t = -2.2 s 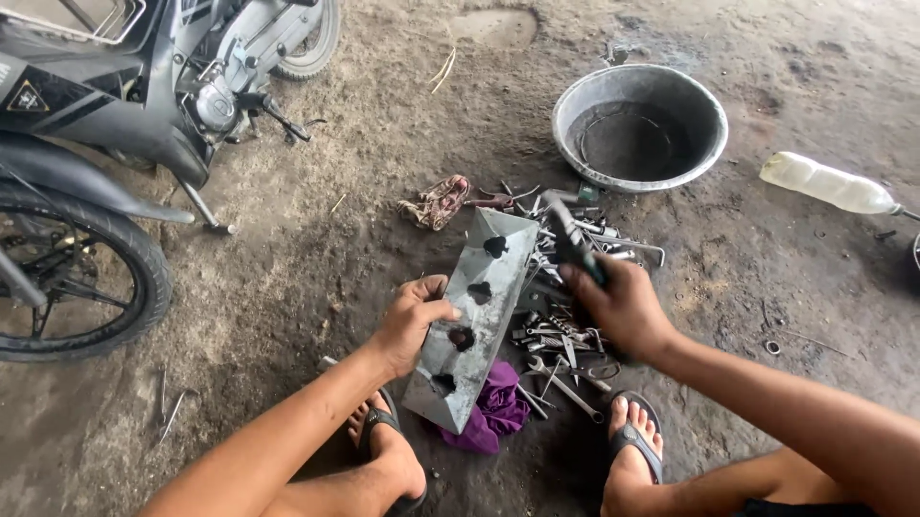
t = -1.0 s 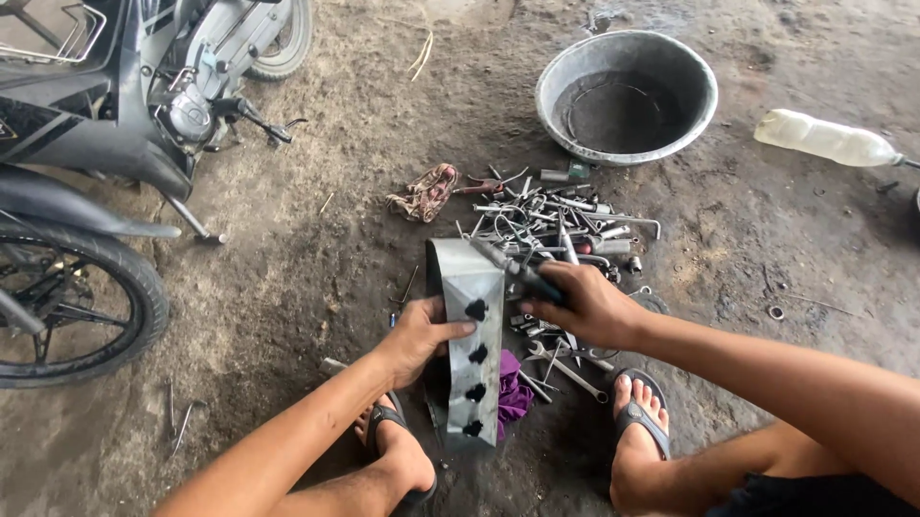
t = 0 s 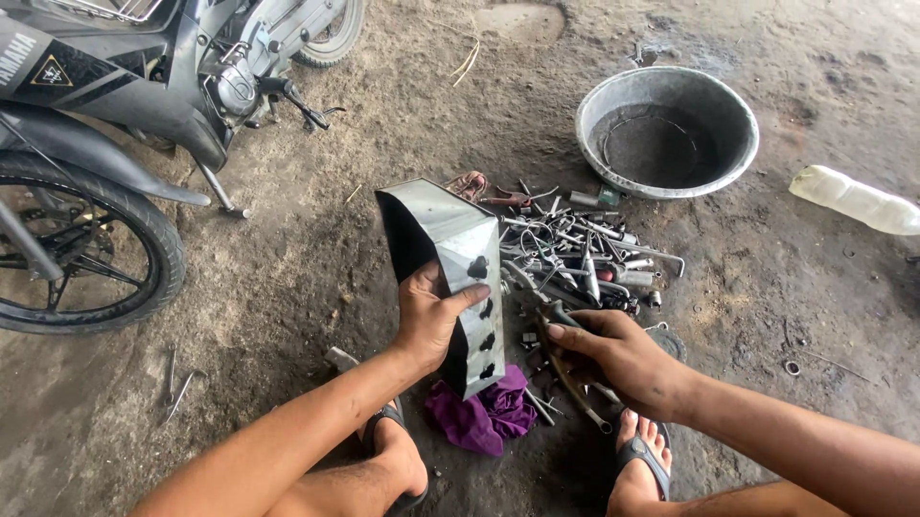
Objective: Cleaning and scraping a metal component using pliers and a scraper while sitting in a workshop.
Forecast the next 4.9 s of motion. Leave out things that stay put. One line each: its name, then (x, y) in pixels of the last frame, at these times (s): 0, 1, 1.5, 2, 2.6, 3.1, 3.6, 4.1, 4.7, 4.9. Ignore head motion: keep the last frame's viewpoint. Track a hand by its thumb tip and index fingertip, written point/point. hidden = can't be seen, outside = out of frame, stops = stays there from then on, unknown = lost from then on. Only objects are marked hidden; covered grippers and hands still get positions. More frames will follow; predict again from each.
gray sheet-metal container with holes: (453, 280) (443, 270) (415, 270) (405, 263) (456, 260) (470, 330) (477, 297) (471, 315) (474, 326) (471, 333)
green-handled pliers: (556, 319) (535, 329) (512, 320) (511, 324) (541, 335) (559, 321) (557, 316) (572, 334) (561, 320) (573, 329)
left hand: (491, 290)/(476, 268) (477, 295)/(469, 275) (481, 294)/(470, 287) (482, 301)/(475, 299) (475, 307)/(469, 281) (486, 299)/(476, 280) (477, 286)/(473, 278) (465, 274)/(449, 283) (470, 275)/(456, 285) (462, 275)/(453, 285)
right hand: (547, 335)/(550, 353) (537, 334)/(536, 354) (526, 328)/(525, 354) (521, 323)/(513, 352) (553, 317)/(563, 368) (567, 354)/(578, 345) (579, 355)/(589, 337) stops

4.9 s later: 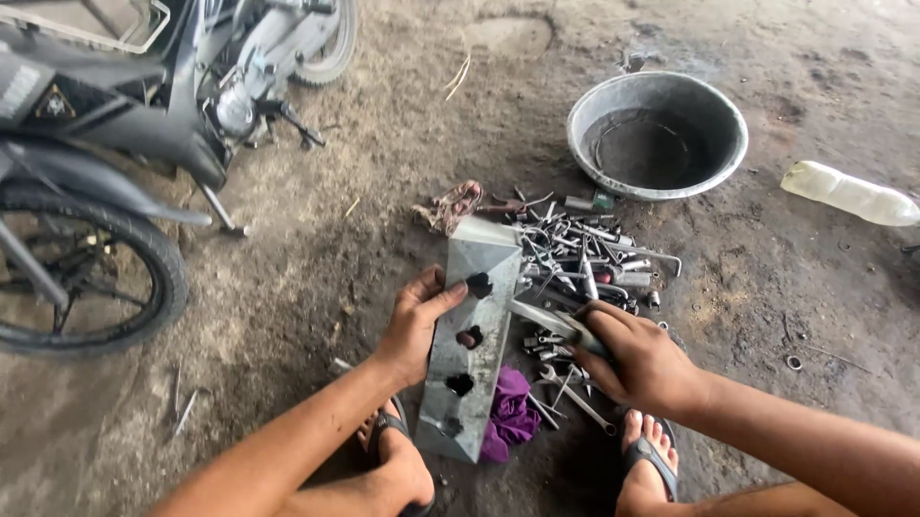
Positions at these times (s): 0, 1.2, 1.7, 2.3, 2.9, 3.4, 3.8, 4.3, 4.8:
gray sheet-metal container with holes: (470, 337) (471, 325) (477, 297) (467, 380) (466, 376) (462, 368) (463, 353) (449, 316) (469, 363)
green-handled pliers: (569, 330) (534, 330) (569, 359) (564, 331) (564, 331) (571, 359) (556, 320) (544, 322) (534, 304)
left hand: (459, 281)/(451, 291) (483, 298)/(478, 296) (469, 348)/(485, 320) (475, 310)/(466, 305) (474, 317)/(482, 305) (479, 318)/(478, 306) (479, 311)/(472, 303) (477, 285)/(461, 299) (493, 280)/(485, 295)
right hand: (575, 353)/(581, 333) (532, 338)/(533, 365) (574, 353)/(604, 387) (572, 360)/(583, 345) (588, 367)/(593, 348) (579, 371)/(590, 356) (580, 355)/(586, 347) (532, 358)/(555, 365) (541, 353)/(555, 333)

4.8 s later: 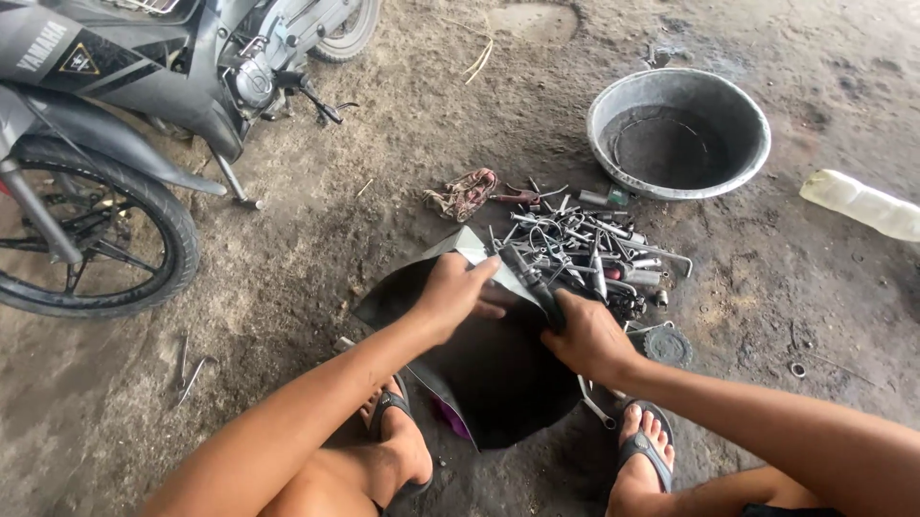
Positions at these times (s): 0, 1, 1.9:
gray sheet-metal container with holes: (471, 345) (527, 346) (547, 298)
green-handled pliers: (539, 290) (607, 239) (655, 208)
left hand: (500, 263)/(491, 279) (463, 305)/(450, 299) (458, 318)/(464, 291)
right hand: (543, 340)/(558, 320) (596, 283)/(620, 266) (646, 257)/(649, 248)

